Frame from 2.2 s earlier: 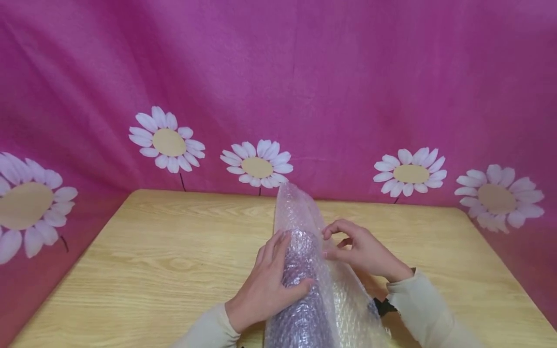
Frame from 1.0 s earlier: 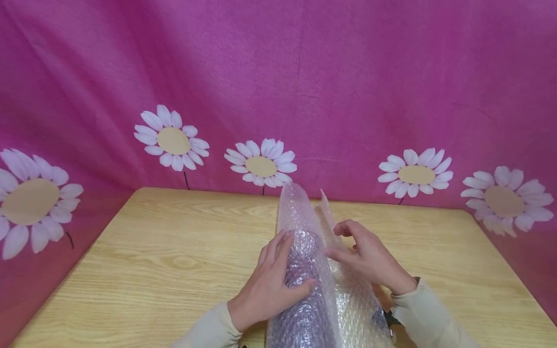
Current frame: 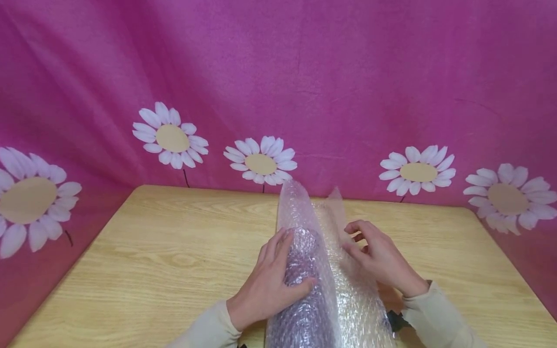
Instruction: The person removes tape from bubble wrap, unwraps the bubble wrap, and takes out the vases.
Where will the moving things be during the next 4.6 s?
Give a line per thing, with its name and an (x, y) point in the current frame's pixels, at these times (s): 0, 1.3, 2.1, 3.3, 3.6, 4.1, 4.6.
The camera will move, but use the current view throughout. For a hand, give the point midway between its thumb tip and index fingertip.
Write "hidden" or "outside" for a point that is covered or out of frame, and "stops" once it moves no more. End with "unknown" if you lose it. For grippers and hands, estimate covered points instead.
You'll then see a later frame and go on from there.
right hand: (345, 235) (359, 237) (361, 244) (366, 238) (368, 235) (353, 246) (339, 278)

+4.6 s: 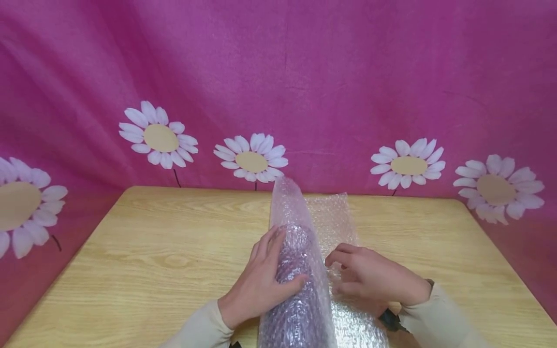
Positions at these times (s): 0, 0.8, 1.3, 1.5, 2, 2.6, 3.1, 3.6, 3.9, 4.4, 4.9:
ribbed purple glass vase: (293, 287) (293, 288) (292, 290) (291, 291) (292, 289) (290, 288) (287, 289) (287, 291) (285, 292) stops
left hand: (299, 245) (299, 245) (295, 245) (295, 246) (296, 246) (292, 246) (288, 248) (287, 247) (287, 247) (285, 249) (281, 251)
right hand: (331, 273) (328, 287) (329, 288) (330, 287) (329, 286) (327, 286) (329, 288) (329, 288) (331, 288) (332, 286) (329, 290)

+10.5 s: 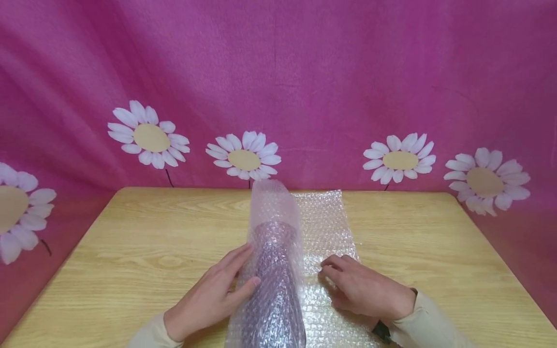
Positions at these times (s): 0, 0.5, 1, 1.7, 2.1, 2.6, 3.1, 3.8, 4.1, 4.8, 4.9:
left hand: (262, 256) (264, 254) (277, 255) (291, 256) (300, 258) (304, 260) (302, 263) (295, 266) (292, 267) (286, 265) (286, 265)

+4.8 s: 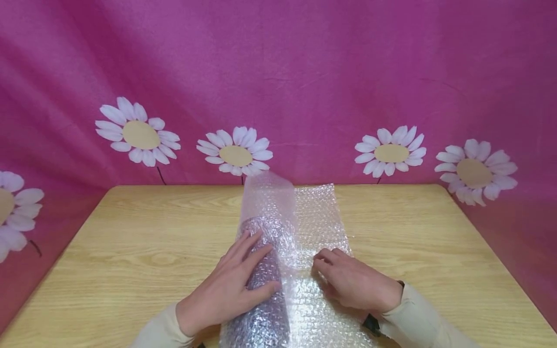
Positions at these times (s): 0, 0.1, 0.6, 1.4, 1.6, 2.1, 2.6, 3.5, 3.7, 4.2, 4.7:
ribbed purple glass vase: (260, 280) (260, 280) (258, 280) (254, 280) (253, 280) (252, 278) (249, 278) stops
left hand: (279, 260) (279, 260) (274, 259) (266, 258) (264, 259) (261, 258) (258, 258) (255, 257) (254, 256) unknown

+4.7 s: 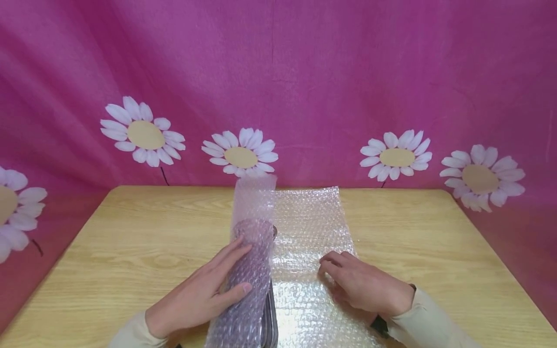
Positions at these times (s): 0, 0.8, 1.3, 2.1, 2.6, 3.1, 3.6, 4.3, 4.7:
left hand: (257, 259) (256, 259) (256, 262) (247, 259) (243, 258) (238, 256) (237, 258) (237, 256) (235, 254)

